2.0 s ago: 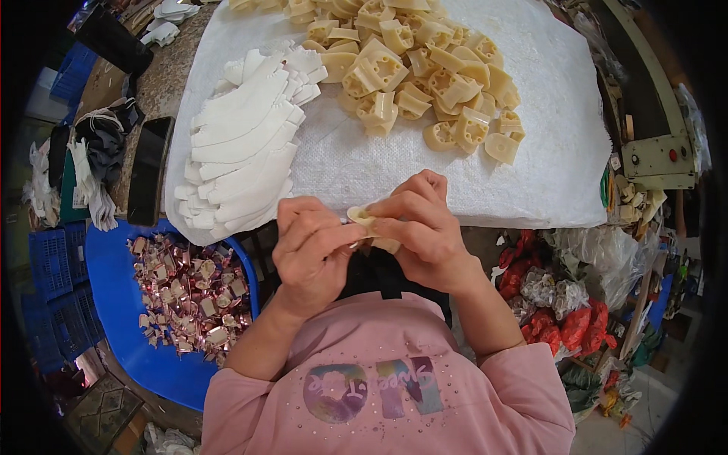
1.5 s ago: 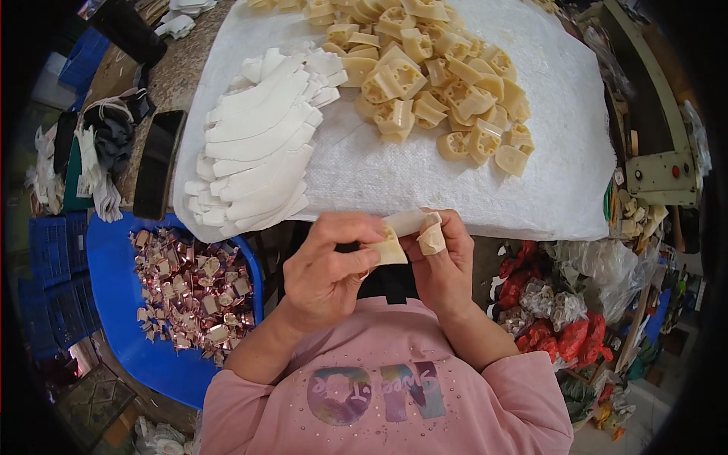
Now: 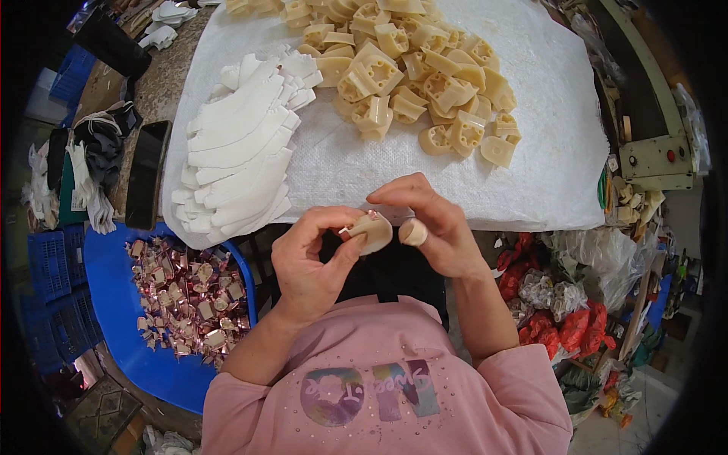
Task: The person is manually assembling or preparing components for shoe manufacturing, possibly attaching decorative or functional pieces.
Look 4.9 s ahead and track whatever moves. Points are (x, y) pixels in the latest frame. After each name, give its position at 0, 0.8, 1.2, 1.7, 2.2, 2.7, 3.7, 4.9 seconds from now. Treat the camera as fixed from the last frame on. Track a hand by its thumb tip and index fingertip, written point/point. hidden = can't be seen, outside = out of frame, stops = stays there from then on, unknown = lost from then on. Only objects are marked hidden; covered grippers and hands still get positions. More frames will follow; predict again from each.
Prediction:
beige plastic shoe heel: (371, 232) (377, 232) (382, 240) (384, 255) (373, 239) (374, 228) (382, 239) (371, 222)
white-backed metallic pink cover strip: (373, 216) (391, 235) (363, 240) (370, 242) (361, 224) (356, 220) (374, 254) (374, 197)
left hand: (362, 236)/(354, 226) (378, 243)/(365, 236) (365, 250)/(375, 202) (358, 244)/(374, 186) (357, 224)/(359, 188) (343, 218)/(362, 170) (380, 246)/(379, 207) (382, 217)/(360, 197)
right hand: (396, 229)/(383, 193) (403, 246)/(396, 217) (382, 256)/(382, 206) (380, 222)/(364, 224) (374, 247)/(351, 222) (395, 223)/(363, 199) (396, 209)/(394, 220) (387, 208)/(375, 187)

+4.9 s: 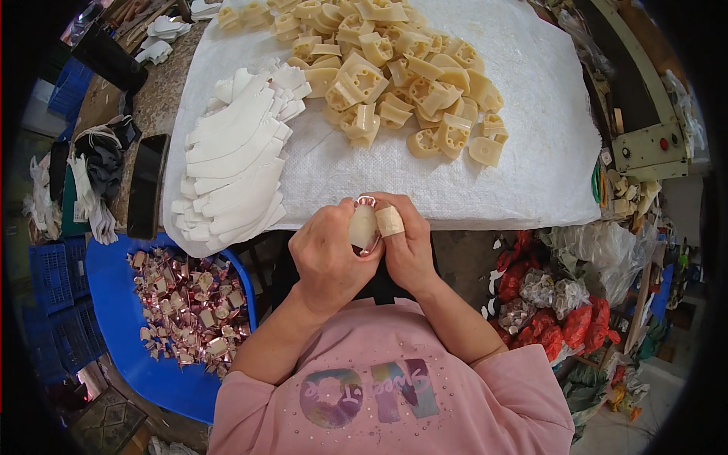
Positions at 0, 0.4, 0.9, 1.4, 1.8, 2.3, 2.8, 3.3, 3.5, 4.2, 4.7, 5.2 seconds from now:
beige plastic shoe heel: (363, 226) (350, 220) (351, 234) (335, 229) (205, 255) hidden hidden hidden hidden hidden hidden hidden
white-backed metallic pink cover strip: (365, 202) (338, 212) (349, 222) (333, 211) (198, 247) hidden hidden hidden hidden hidden hidden hidden
beige plastic shoe heel: (454, 134) (454, 134) (454, 134) (454, 134) (454, 134) (454, 134) (454, 134) (454, 134) (454, 134) (454, 134) (448, 184) (464, 202)
white-backed metallic pink cover strip: hidden hidden hidden hidden hidden hidden hidden (273, 198) (391, 128) (334, 203) (334, 202) (341, 199)
left hand: (374, 222)/(351, 203) (340, 219)/(350, 184) (345, 233)/(358, 215) (290, 201)/(343, 197) (197, 259)/(197, 229) (173, 273)/(158, 257) (243, 240)/(212, 203) (239, 241)/(214, 206) (239, 240)/(213, 204) (321, 204)/(343, 191) (326, 202)/(344, 193) (315, 196)/(342, 183)
right hand: (378, 213)/(366, 193) (387, 226)/(377, 191) (360, 242)/(349, 208) (365, 218)/(341, 206) (323, 197)/(312, 169) (286, 194)/(262, 177) (244, 220)/(238, 210) (285, 188)/(284, 183) (399, 115)/(401, 108) (451, 153)/(464, 134) (442, 184)/(450, 158) (469, 214)/(465, 187)

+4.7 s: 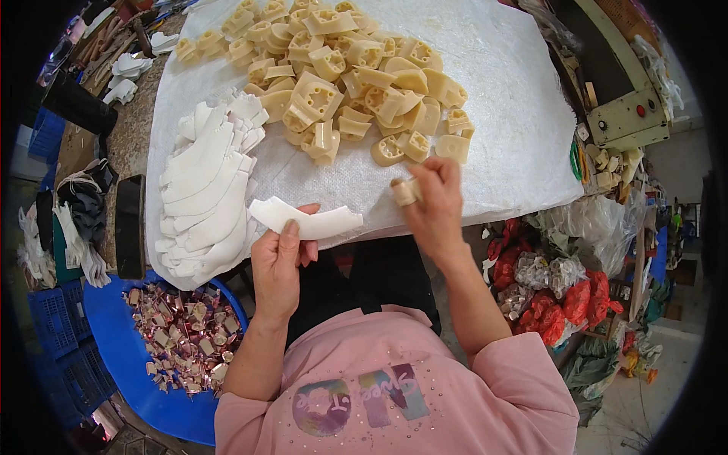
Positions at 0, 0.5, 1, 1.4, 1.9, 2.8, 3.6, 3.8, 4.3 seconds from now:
beige plastic shoe heel: (416, 188) (436, 204) (336, 256) (334, 251) (325, 240) (341, 249) (291, 238) (323, 251) (352, 248)
white-backed metallic pink cover strip: (305, 223) (309, 220) (294, 237) (294, 241) (298, 239) (326, 249) (307, 216) (346, 220) (353, 238)
left hand: (296, 225)/(314, 212) (284, 222)/(310, 204) (290, 246)/(320, 221) (292, 253)/(320, 226) (279, 247)/(295, 227) (326, 257)/(324, 242) (294, 252)/(288, 253) (323, 262)/(314, 267) (348, 266)/(348, 264)
right hand: (411, 189)/(415, 162) (442, 214)/(433, 189) (345, 246)/(343, 240) (341, 244)/(341, 237) (347, 248)/(341, 247) (346, 256)/(341, 250) (333, 268)/(336, 247) (356, 251)/(350, 235) (381, 248)/(355, 238)

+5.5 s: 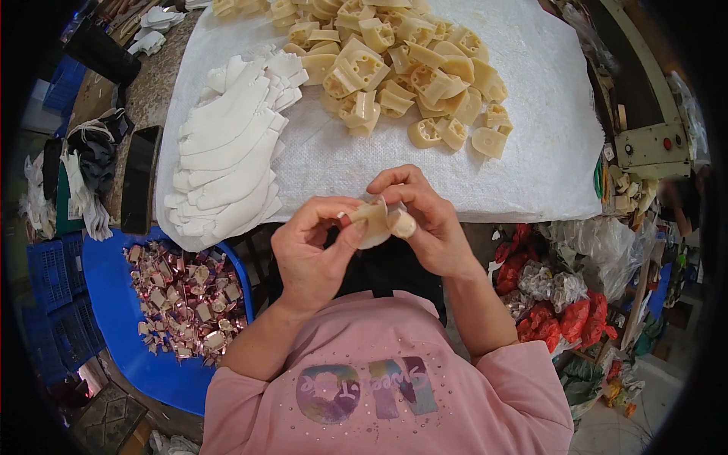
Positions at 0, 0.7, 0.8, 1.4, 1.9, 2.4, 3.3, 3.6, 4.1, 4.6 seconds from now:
beige plastic shoe heel: (370, 223) (378, 234) (361, 220) (366, 218) (371, 234) (383, 254) (354, 230) (347, 223) (358, 227) (369, 225)
white-backed metallic pink cover strip: (375, 205) (392, 231) (374, 215) (381, 221) (356, 228) (368, 244) (335, 226) (334, 217) (349, 246) (364, 205)
left hand: (358, 223)/(351, 210) (377, 229)/(363, 220) (361, 224)/(349, 213) (366, 234)/(359, 227) (351, 229)/(368, 187) (359, 252)/(374, 185) (314, 220)/(341, 174) (351, 253)/(324, 169) (358, 242)/(354, 195) (377, 239)/(365, 198)
right hand: (384, 221)/(377, 200) (396, 233)/(394, 223) (404, 223)/(401, 196) (403, 235)/(393, 195) (376, 253)/(378, 203) (373, 218)/(357, 218) (370, 224)/(347, 200) (362, 221)/(371, 190) (375, 195)/(367, 203) (390, 198)/(375, 202)

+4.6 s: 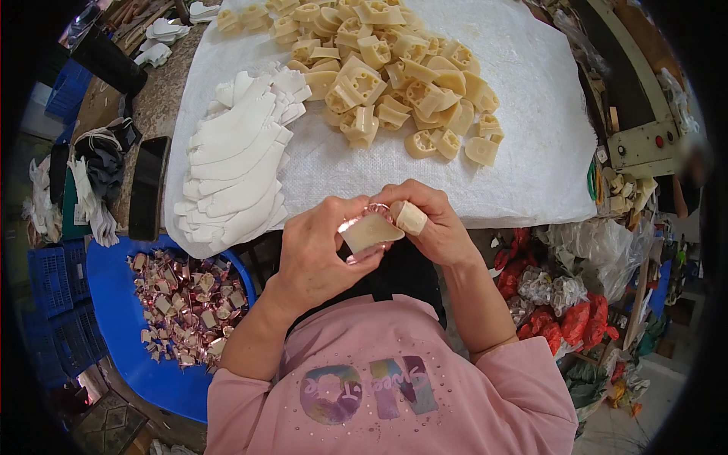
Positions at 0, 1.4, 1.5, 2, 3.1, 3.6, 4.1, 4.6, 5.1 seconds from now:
beige plastic shoe heel: (371, 231) (209, 267) (171, 298) hidden hidden hidden hidden hidden hidden
white-backed metallic pink cover strip: (366, 213) (213, 253) (178, 290) hidden hidden hidden hidden hidden hidden
beige plastic shoe heel: (448, 144) (448, 144) (448, 144) (448, 144) (448, 144) (448, 144) (448, 144) (450, 171) (432, 200)
white-backed metallic pink cover strip: hidden hidden hidden hidden hidden (356, 47) (342, 204) (344, 198) (341, 197)
left hand: (378, 244)/(367, 206) (221, 263)/(193, 254) (179, 294)/(156, 287) (223, 217)/(213, 194) (245, 197)/(239, 180) (244, 202)/(236, 178) (335, 208)/(352, 195) (331, 196)/(351, 184) (324, 197)/(345, 182)
right hand: (390, 205)/(376, 210) (331, 183)/(315, 159) (314, 185)/(292, 162) (284, 124)/(259, 109) (252, 148)/(227, 145) (364, 67)/(363, 45) (401, 192)/(401, 162) (449, 185)/(448, 154) (429, 211)/(439, 180)

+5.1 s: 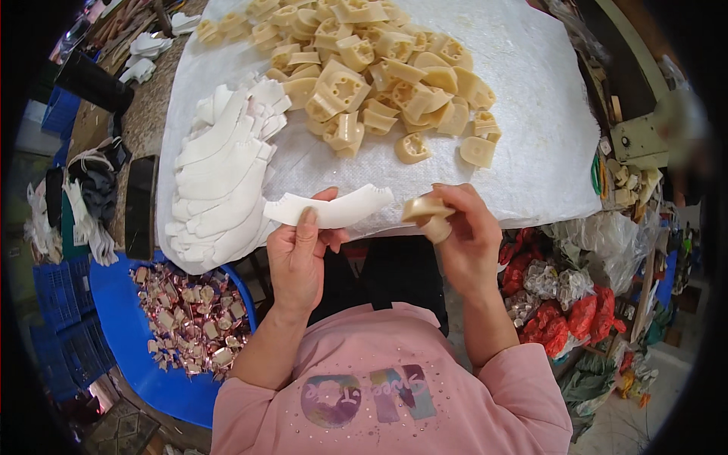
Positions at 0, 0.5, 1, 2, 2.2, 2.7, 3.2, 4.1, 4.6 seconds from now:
beige plastic shoe heel: (424, 209) (347, 245) (341, 227) (352, 232) (357, 244) (330, 230) (354, 252) (366, 259) (348, 237)
white-backed metallic pink cover strip: (329, 210) (304, 227) (308, 228) (333, 237) (347, 243) (329, 255) (370, 231) (373, 248) (362, 243)
left hand: (310, 212)/(332, 194) (312, 232)/(338, 210) (308, 237)/(333, 213) (332, 239)/(332, 222) (350, 247)/(341, 241) (324, 246)/(327, 240) (347, 262)/(342, 260) (353, 260)/(345, 264) (344, 241)/(336, 234)
right hand: (422, 220)/(431, 188) (361, 238)/(354, 229) (351, 232)/(350, 216) (362, 242)/(353, 234) (361, 257)/(353, 247) (349, 262)/(348, 245) (392, 234)/(377, 220) (372, 244)/(357, 224) (371, 220)/(353, 202)

